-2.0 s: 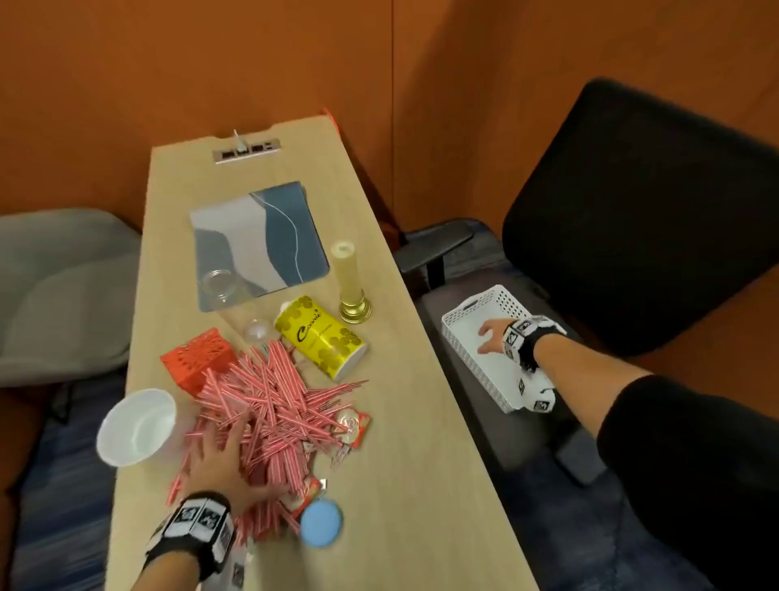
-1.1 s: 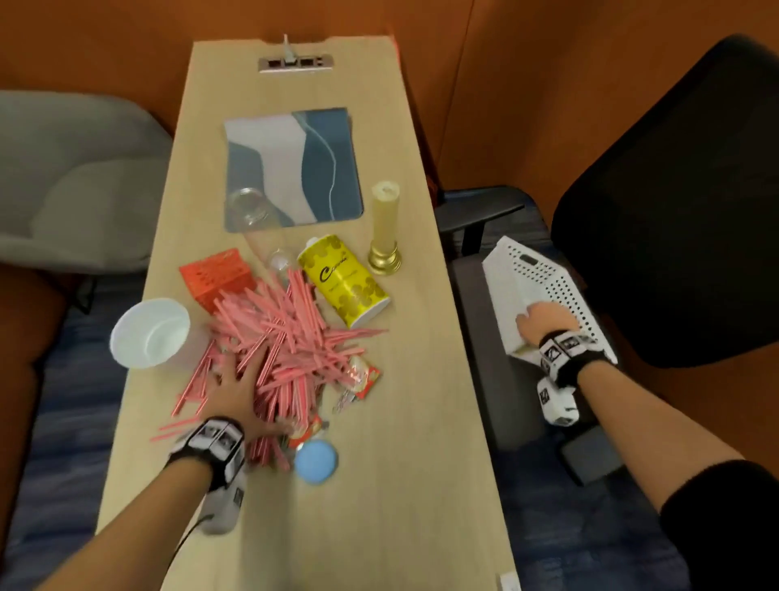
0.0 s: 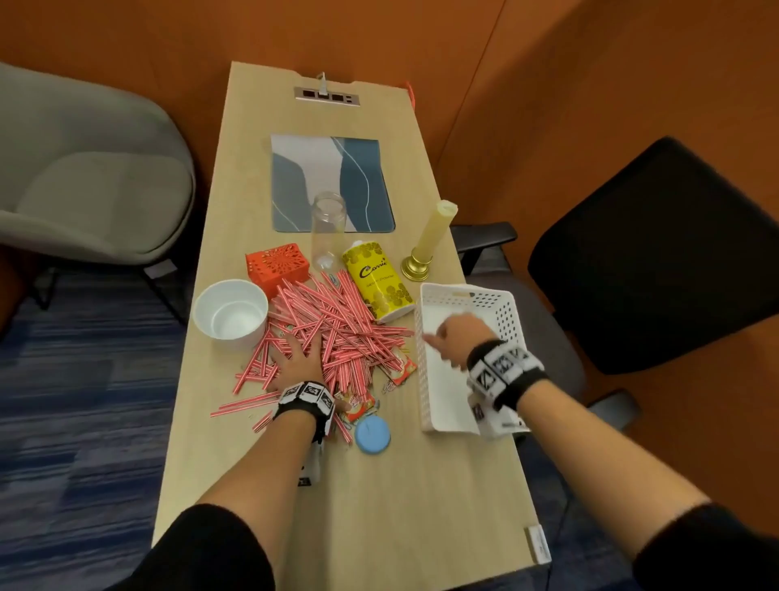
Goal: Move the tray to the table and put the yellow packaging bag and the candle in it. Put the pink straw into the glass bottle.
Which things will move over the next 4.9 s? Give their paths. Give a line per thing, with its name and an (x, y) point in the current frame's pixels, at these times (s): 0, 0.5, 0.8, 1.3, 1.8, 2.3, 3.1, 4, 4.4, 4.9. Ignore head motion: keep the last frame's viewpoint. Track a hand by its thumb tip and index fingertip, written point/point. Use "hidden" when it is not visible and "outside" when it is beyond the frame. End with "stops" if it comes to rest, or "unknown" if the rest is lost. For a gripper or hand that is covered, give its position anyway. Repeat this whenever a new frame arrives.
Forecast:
yellow packaging bag: (377, 280) (368, 277) (375, 265) (464, 351) (436, 379) stops
cream candle with brass base: (431, 239) (431, 239) (431, 239) (431, 239) (431, 239) (431, 239) (501, 300) (503, 331) stops
clear glass bottle: (327, 230) (327, 230) (327, 230) (327, 230) (327, 230) (327, 230) (327, 230) (327, 230) (326, 230) (288, 232)
left hand: (346, 408)/(316, 329) (342, 406)/(314, 334) (346, 407)/(315, 333) (351, 410)/(316, 331) (352, 410)/(316, 333) (351, 409)/(316, 331) (351, 410)/(314, 333) (306, 353)/(299, 336) (256, 276)/(244, 259) (325, 259)/(295, 218)
right hand: (422, 332)/(447, 353) (369, 298)/(387, 262) (359, 284)/(392, 258) (445, 358)/(484, 340) (416, 381)/(444, 366) (435, 224)/(456, 180) (517, 274)/(510, 249) (421, 290)/(427, 279) (321, 233)/(325, 219) (285, 207)/(290, 206)

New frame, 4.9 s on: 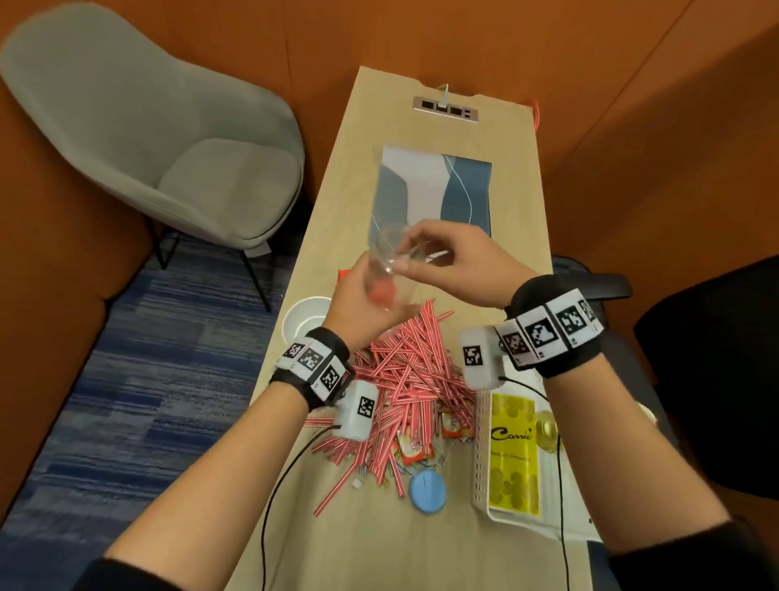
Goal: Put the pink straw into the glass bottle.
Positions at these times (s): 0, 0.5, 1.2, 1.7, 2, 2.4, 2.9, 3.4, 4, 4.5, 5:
clear glass bottle: (388, 268) (325, 335) (357, 356) (387, 362) (387, 370) (392, 400) (398, 407) (403, 383) (403, 379) (379, 372) (355, 348)
bunch of pink striped straws: hidden hidden (427, 313) (458, 318) (440, 359) (474, 322) (468, 347) (459, 337) (447, 322) (400, 372) (351, 366)
left hand: (422, 308)/(398, 256) (350, 377)/(332, 327) (365, 408)/(360, 358) (390, 412)/(389, 364) (386, 422)/(386, 379) (383, 461)/(386, 401) (408, 466)/(397, 413) (410, 442)/(404, 392) (403, 434)/(401, 378) (387, 434)/(372, 380) (374, 402)/(350, 354)
right hand: (397, 259)/(401, 255) (395, 362)/(426, 329) (432, 335)/(433, 330) (457, 328)/(447, 331) (428, 351)/(438, 375) (470, 299)/(467, 328) (454, 332)/(453, 373) (452, 330)/(436, 357) (419, 319)/(429, 347) (400, 347)/(417, 339) (426, 321)/(423, 321)

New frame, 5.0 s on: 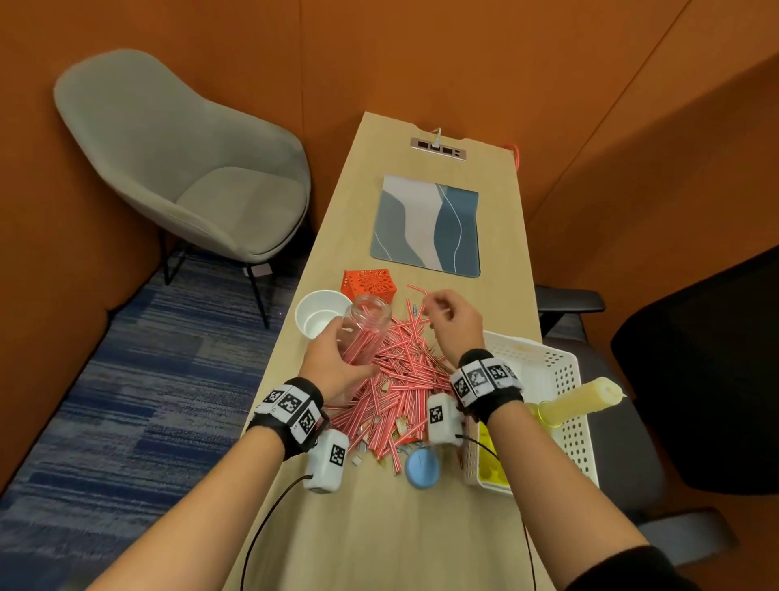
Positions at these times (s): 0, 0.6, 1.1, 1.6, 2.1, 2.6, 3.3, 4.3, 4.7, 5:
clear glass bottle: (362, 331) (364, 344) (383, 346) (394, 359) (397, 351) (405, 352) (405, 347) (381, 343) (384, 346) (392, 349)
bunch of pink striped straws: hidden hidden (444, 343) (467, 299) (455, 308) (455, 318) (423, 337) hidden hidden hidden
left hand: (379, 372)/(359, 331) (374, 389)/(361, 343) (388, 388)/(379, 345) (390, 402)/(385, 360) (396, 389)/(385, 353) (406, 392)/(393, 352) (405, 388)/(395, 344) (395, 382)/(381, 339) (393, 384)/(379, 346) (394, 389)/(385, 350)
right hand: (425, 303)/(422, 304) (422, 369)/(418, 369) (439, 331)/(441, 324) (480, 284)/(482, 279) (468, 300)/(475, 299) (468, 305)/(474, 304) (433, 308)/(422, 315) (414, 383)/(425, 358) (431, 360)/(428, 357) (453, 331)/(460, 324)

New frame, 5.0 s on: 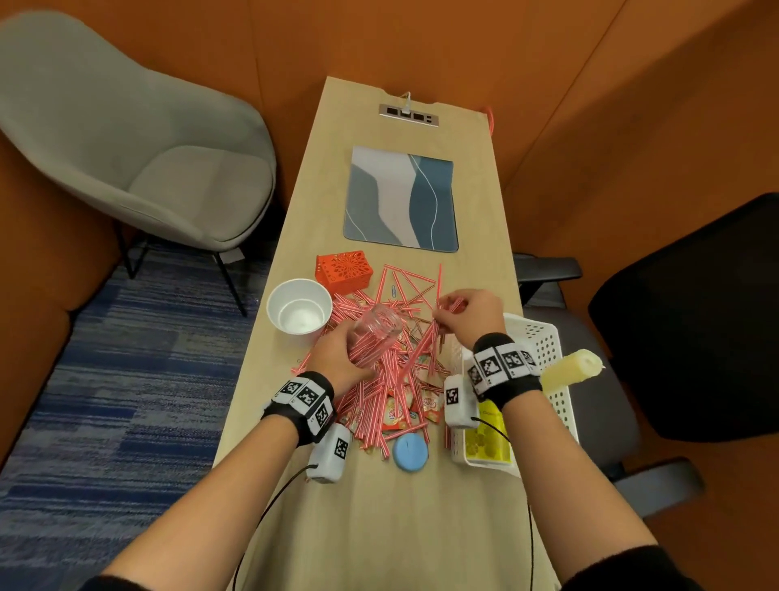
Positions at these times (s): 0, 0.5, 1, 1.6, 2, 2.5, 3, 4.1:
clear glass bottle: (371, 336) (372, 361) (373, 363) (388, 336) (386, 338) (389, 337) (383, 332) (304, 270)
bunch of pink striped straws: (428, 335) (444, 321) (432, 309) (406, 313) (406, 317) (402, 334) hidden hidden
left hand: (376, 377)/(364, 339) (363, 406)/(355, 361) (366, 406)/(359, 363) (391, 380)/(376, 335) (386, 379)/(370, 331) (393, 379)/(379, 332) (385, 371)/(369, 322) (334, 302)/(305, 264)
right hand: (432, 314)/(439, 306) (454, 297)/(458, 287) (443, 286)/(446, 276) (409, 301)/(414, 301) (414, 305)/(416, 305) (419, 330)/(420, 324) (466, 233)/(470, 226) (363, 334)/(357, 303)

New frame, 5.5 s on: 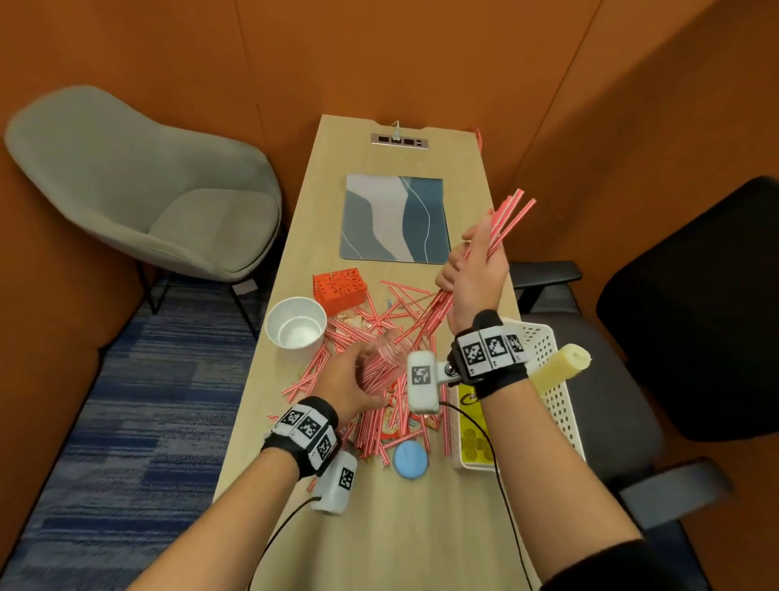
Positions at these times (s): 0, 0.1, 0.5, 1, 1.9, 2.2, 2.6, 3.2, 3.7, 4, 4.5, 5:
clear glass bottle: (380, 364) (382, 365) (382, 372) (386, 347) (335, 266) (338, 256) (340, 266) (308, 278) (299, 294) (300, 294) (340, 325) (364, 363)
bunch of pink striped straws: (469, 271) (476, 271) (461, 290) (410, 304) hidden hidden hidden hidden hidden hidden hidden hidden
bunch of pink striped straws: hidden hidden hidden hidden hidden hidden hidden hidden hidden (357, 374) (423, 300) (390, 301)
left hand: (388, 406)/(374, 355) (386, 408)/(374, 357) (389, 415)/(372, 364) (401, 384)/(382, 337) (368, 281)/(340, 256) (370, 270)/(344, 248) (373, 285)/(348, 258) (342, 298)/(316, 263) (334, 317)/(311, 277) (334, 319)/(310, 279) (364, 365)/(339, 323) (380, 411)/(356, 351)
right hand: (488, 219)/(466, 242) (497, 220)/(473, 244) (490, 233)/(466, 257) (401, 275)/(393, 297) (404, 298)/(404, 273) (396, 336)/(399, 302) (396, 325)/(399, 318) (355, 369)/(345, 366) (358, 382)/(347, 377) (365, 378)/(361, 377) (421, 287)/(423, 286) (380, 289)/(384, 286)

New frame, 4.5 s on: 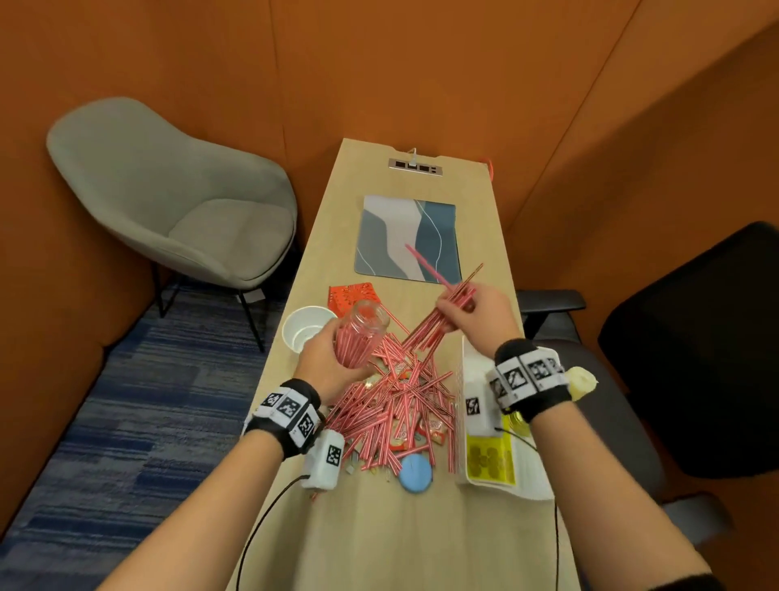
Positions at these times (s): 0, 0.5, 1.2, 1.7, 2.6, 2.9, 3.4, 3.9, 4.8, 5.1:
clear glass bottle: (359, 334) (379, 371) (388, 351) (381, 342) (327, 359) (283, 377) (281, 388) (293, 370) (372, 354) (372, 355)
bunch of pink striped straws: (441, 314) (412, 312) (408, 322) (401, 330) hidden hidden hidden hidden hidden hidden
bunch of pink striped straws: hidden hidden hidden hidden hidden hidden (321, 434) (373, 376) (389, 332) (384, 342)
left hand: (380, 374)/(357, 332) (392, 418)/(372, 360) (400, 393)/(376, 338) (393, 380)/(373, 333) (345, 398)/(329, 358) (307, 412)/(285, 370) (303, 425)/(281, 386) (329, 392)/(299, 355) (390, 400)/(370, 345) (390, 397)/(372, 341)
right hand: (440, 302)/(441, 301) (404, 300)/(408, 297) (391, 309)/(404, 323) (402, 310)/(408, 305) (369, 350)/(361, 344) (356, 452)/(326, 413) (344, 420)/(341, 420) (379, 380)/(378, 378) (387, 318)/(391, 313) (385, 329)/(385, 330)

